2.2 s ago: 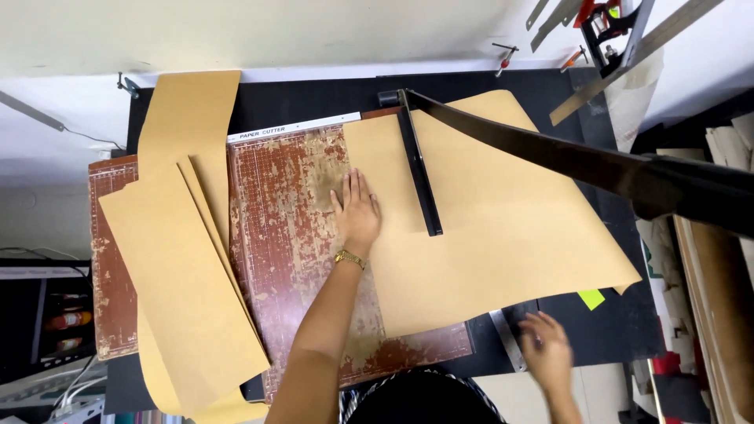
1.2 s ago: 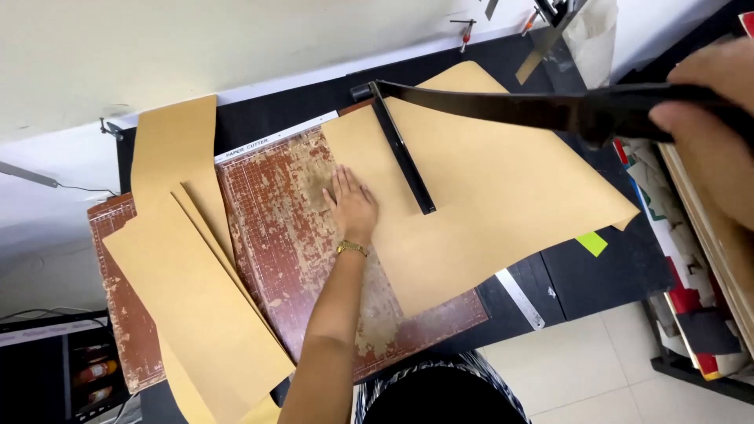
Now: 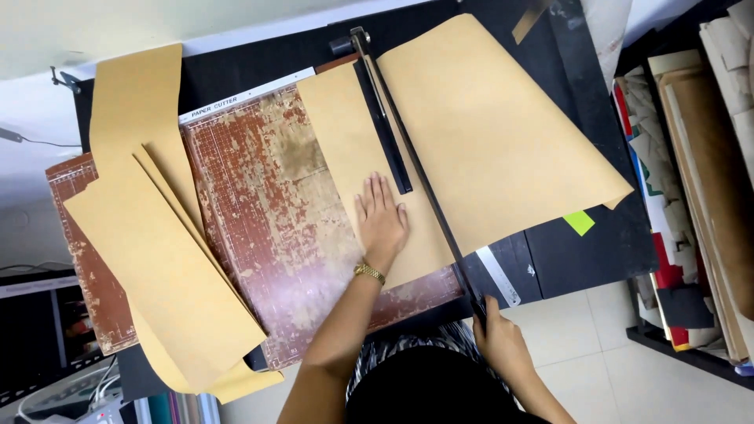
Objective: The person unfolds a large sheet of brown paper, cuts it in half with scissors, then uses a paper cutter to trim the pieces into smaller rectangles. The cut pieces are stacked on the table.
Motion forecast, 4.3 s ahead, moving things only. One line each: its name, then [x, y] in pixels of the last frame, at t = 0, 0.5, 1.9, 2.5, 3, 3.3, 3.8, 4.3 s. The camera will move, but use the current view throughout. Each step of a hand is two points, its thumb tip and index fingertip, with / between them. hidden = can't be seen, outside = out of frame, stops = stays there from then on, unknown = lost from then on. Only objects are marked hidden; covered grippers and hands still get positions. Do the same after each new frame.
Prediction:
black paper cutter blade arm: [434, 203] [432, 202] [455, 234] [484, 214] [492, 225] stops
large brown paper sheet: [459, 153] [455, 158] [510, 162] [510, 162] [502, 153] [503, 158] [508, 158] [504, 152]
right hand: [475, 321]/[483, 304] [471, 317]/[479, 309] [503, 332]/[498, 295] [569, 299]/[548, 250] [445, 253]/[452, 266] [447, 252]/[456, 261] [459, 254]/[461, 263] [444, 253]/[447, 247]

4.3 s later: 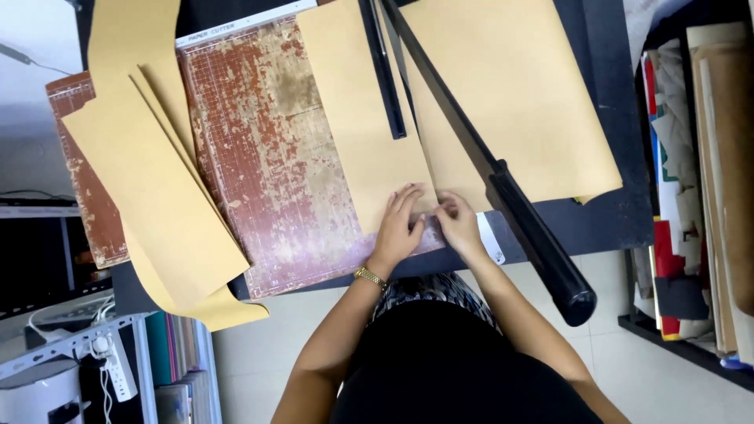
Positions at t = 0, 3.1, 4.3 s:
black paper cutter blade arm: [474, 144] [495, 58] hidden
brown paper rectangle: [365, 115] [155, 195] [171, 197]
left hand: [425, 219]/[427, 193] [191, 278]/[159, 303] [380, 253]/[372, 224]
right hand: [434, 203]/[438, 198] [558, 108]/[571, 74] outside

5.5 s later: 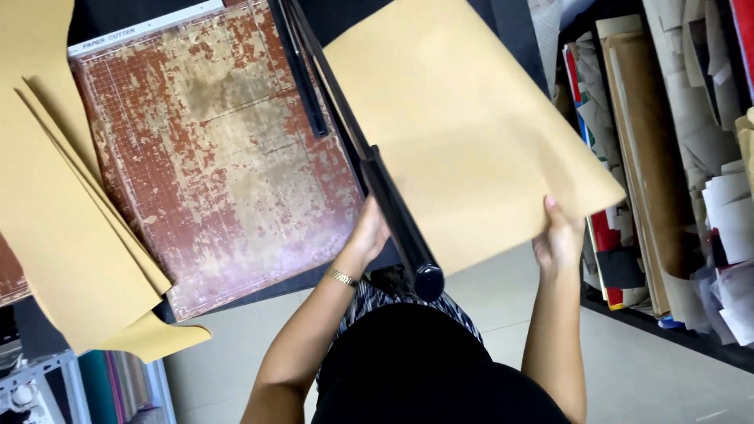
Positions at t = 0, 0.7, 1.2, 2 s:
large brown paper sheet: [459, 135] [466, 173] [432, 202] [599, 70]
left hand: [372, 189]/[384, 185] [389, 201]/[374, 197] [336, 205]/[326, 166] [404, 140]/[393, 120]
right hand: [549, 189]/[563, 178] [610, 220]/[598, 209] [549, 211]/[527, 216] [654, 207]/[680, 195]

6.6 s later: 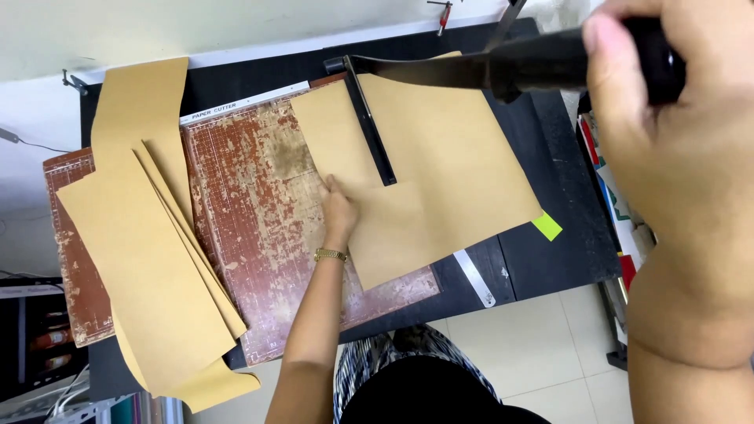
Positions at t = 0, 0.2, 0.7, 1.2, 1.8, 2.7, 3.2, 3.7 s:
black paper cutter blade arm: [477, 72] [470, 110] [453, 196] [416, 203] [411, 196] [473, 139] [400, 106] [351, 83]
large brown paper sheet: [412, 165] [411, 163] [413, 156] [418, 149] [415, 152] [452, 156] stops
left hand: [343, 196]/[326, 174] [342, 198]/[326, 172] [342, 201]/[334, 166] [366, 188]/[346, 167] [404, 218]/[384, 191] [402, 232]/[410, 206] [411, 246]/[424, 241] [406, 261]/[401, 232]
right hand: [617, 12]/[621, 17] [574, 110]/[578, 104] [506, 309]/[515, 269] [463, 349]/[465, 307] [448, 318]/[455, 317] [589, 171]/[510, 169] unknown

